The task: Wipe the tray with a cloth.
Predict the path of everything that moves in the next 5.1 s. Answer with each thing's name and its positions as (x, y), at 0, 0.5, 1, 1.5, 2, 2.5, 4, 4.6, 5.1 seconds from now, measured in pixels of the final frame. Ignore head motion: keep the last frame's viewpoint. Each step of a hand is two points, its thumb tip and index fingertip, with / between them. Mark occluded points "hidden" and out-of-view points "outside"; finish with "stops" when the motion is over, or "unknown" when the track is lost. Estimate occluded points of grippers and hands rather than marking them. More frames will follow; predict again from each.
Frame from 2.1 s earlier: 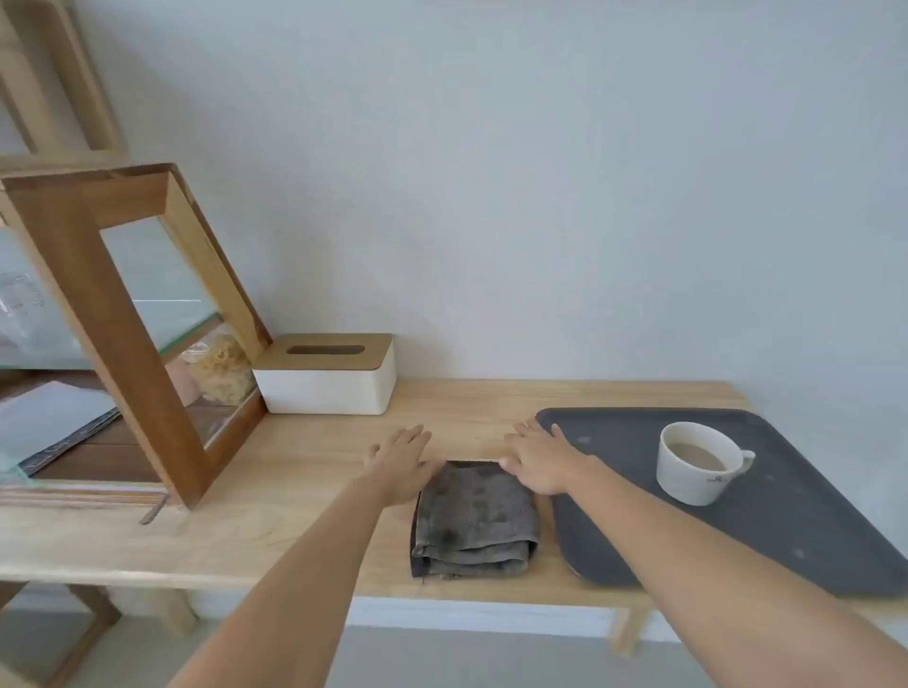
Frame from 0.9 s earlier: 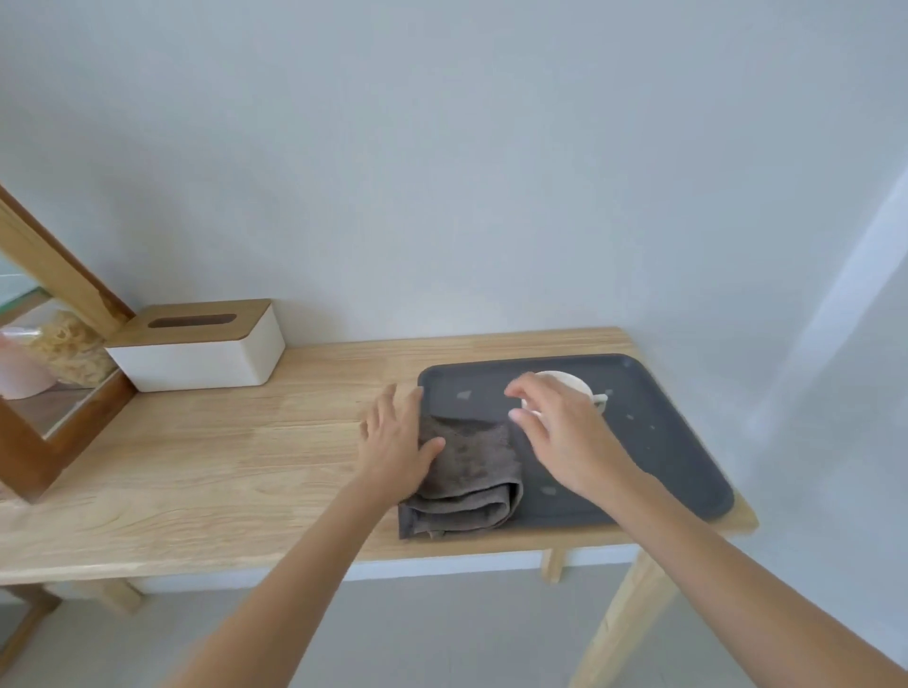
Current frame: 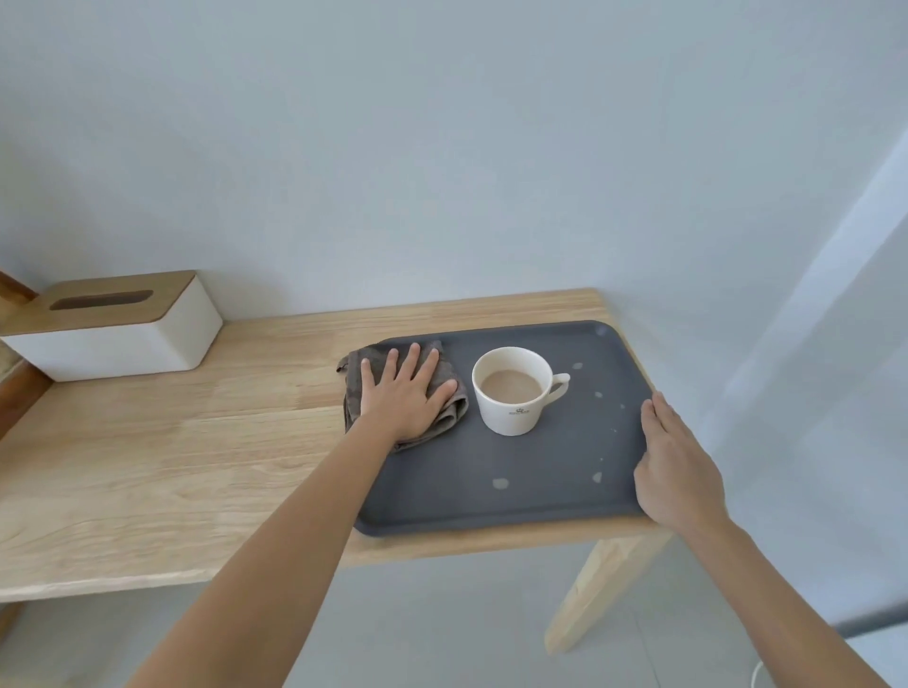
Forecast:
gray folded cloth: (404, 393) (404, 450) (406, 407) (410, 486) (411, 510) (411, 510) (461, 484) (577, 424) (519, 437)
white cup of coffee: (512, 390) (512, 390) (512, 390) (512, 390) (512, 390) (461, 370) (397, 350) stops
left hand: (451, 383)/(434, 348) (454, 453)/(440, 401) (449, 402)/(431, 364) (460, 489)/(449, 433) (509, 437)/(464, 360) (465, 404)/(441, 346) (392, 416)/(386, 397) (417, 434)/(378, 415) (412, 433)/(378, 403)
right hand: (659, 449)/(653, 397) (657, 448)/(650, 397) (658, 449)/(653, 398) (656, 448)/(649, 397) (577, 422)/(590, 362) (489, 393)/(481, 347) (423, 453)/(441, 400) (532, 408)/(545, 364) (470, 427)/(477, 375)

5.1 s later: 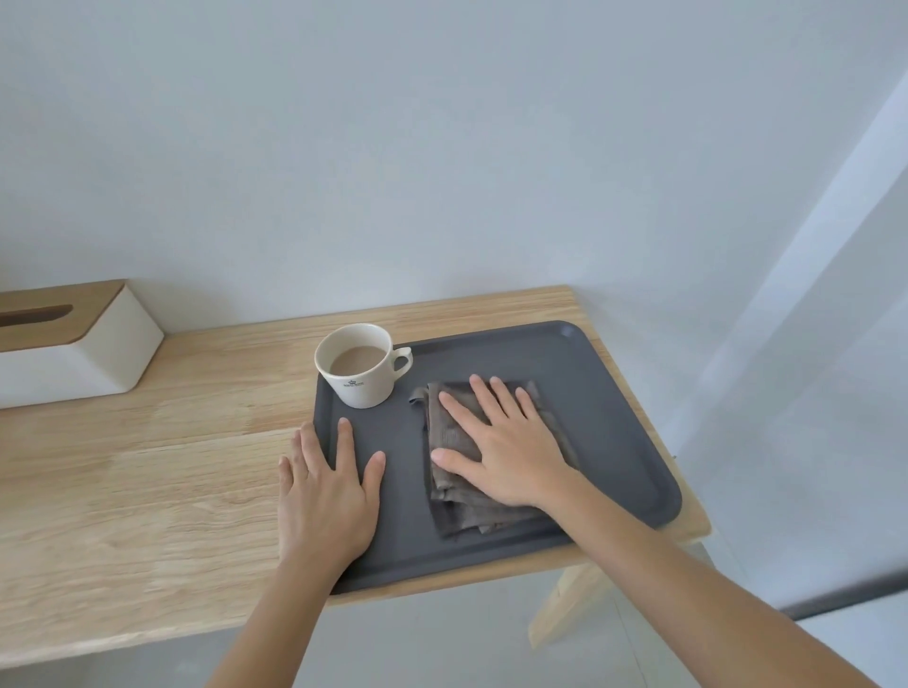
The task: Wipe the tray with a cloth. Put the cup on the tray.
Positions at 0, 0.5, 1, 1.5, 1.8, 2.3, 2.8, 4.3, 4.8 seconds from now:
gray folded cloth: (492, 455) (505, 396) (510, 462) (490, 460) (394, 436) (199, 496) (222, 518) (207, 503) (207, 503)
white cup of coffee: (357, 365) (357, 365) (357, 365) (357, 365) (357, 365) (357, 365) (357, 365) (476, 403) (475, 398)
left hand: (376, 456)/(339, 423) (375, 451)/(341, 419) (375, 451)/(341, 416) (456, 384)/(432, 334) (359, 380)/(386, 374) (114, 442)/(113, 449) (253, 447)/(220, 400) (474, 447)/(437, 389) (357, 442)/(326, 415)
right hand: (440, 448)/(447, 388) (455, 380)/(480, 340) (524, 427)/(546, 381) (494, 406)/(494, 405) (389, 381)/(389, 370) (228, 435)/(234, 400) (280, 406)/(277, 374) (514, 428)/(507, 377) (610, 411)/(613, 381)

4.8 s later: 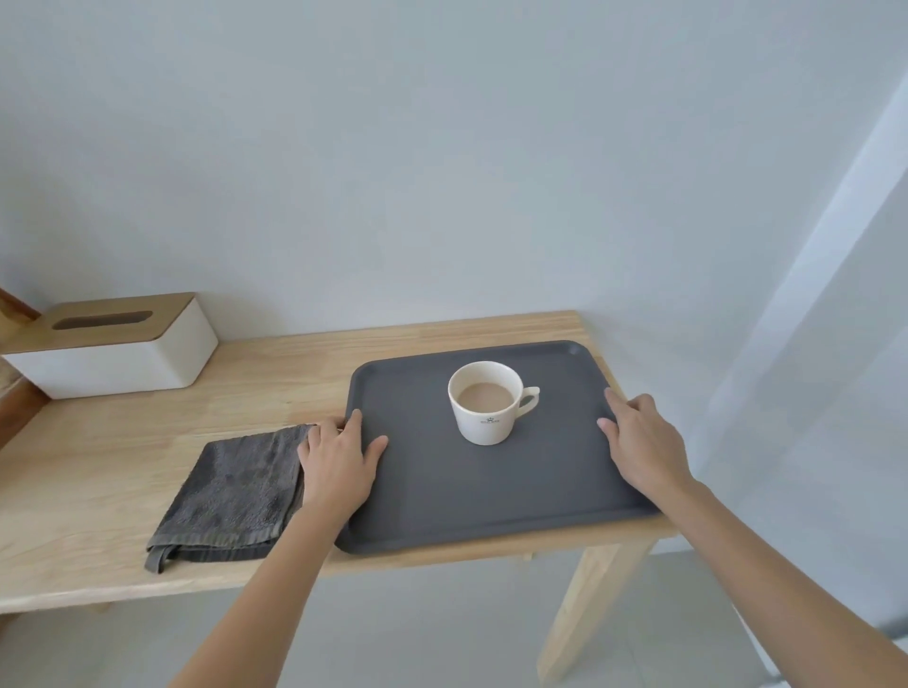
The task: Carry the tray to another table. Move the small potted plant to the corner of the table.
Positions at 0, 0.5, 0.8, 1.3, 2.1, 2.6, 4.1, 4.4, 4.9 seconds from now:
white cup of coffee: (485, 403) (550, 391) (702, 412) outside outside outside outside stops
dark gray tray: (490, 441) (538, 438) (676, 463) outside outside outside outside stops
left hand: (380, 435)/(354, 411) (438, 399)/(415, 362) (568, 390)/(548, 346) outside outside outside unknown
right hand: (606, 416)/(610, 391) (690, 425)/(691, 400) (907, 503)/outside outside unknown

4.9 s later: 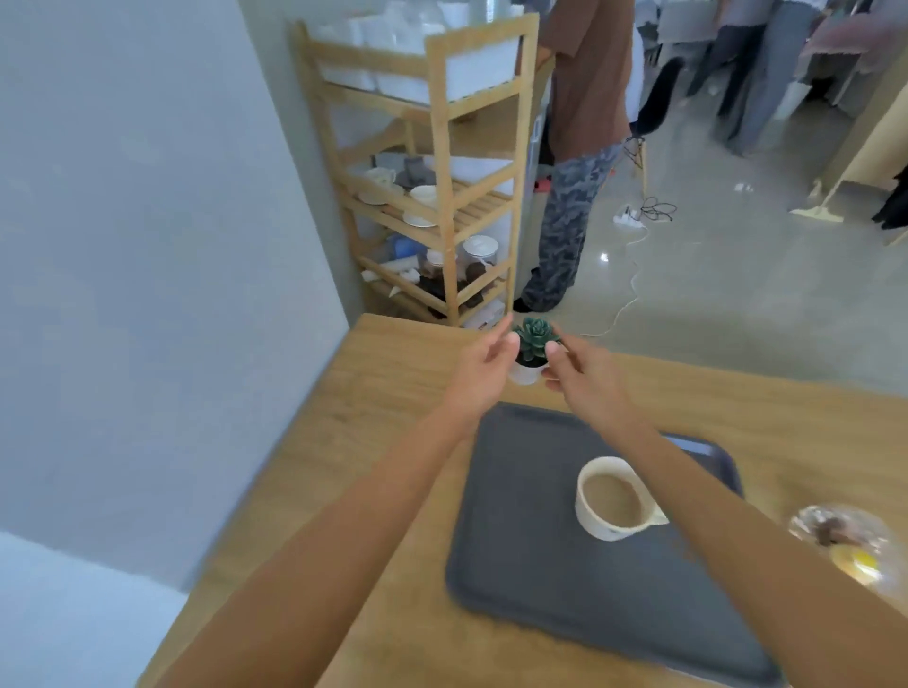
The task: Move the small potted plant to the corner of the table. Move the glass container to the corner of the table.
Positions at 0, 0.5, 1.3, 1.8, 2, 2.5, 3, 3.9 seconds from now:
small succulent in white pot: (531, 350) (380, 317) stops
glass container with yellow contents: (846, 550) (846, 550) (846, 550) (846, 550) (852, 557) (859, 550) (664, 374) (368, 366)
left hand: (519, 337)/(513, 316) (355, 300)/(359, 295) (522, 287)/(495, 266) (871, 525)/(839, 490) (868, 535)/(841, 501) (874, 530)/(854, 497) (663, 351)/(654, 328) (351, 352)/(350, 340)
right hand: (548, 344)/(540, 328) (382, 297)/(385, 305) (558, 280)/(562, 269) outside outside outside (695, 361)/(693, 349) (374, 344)/(385, 338)

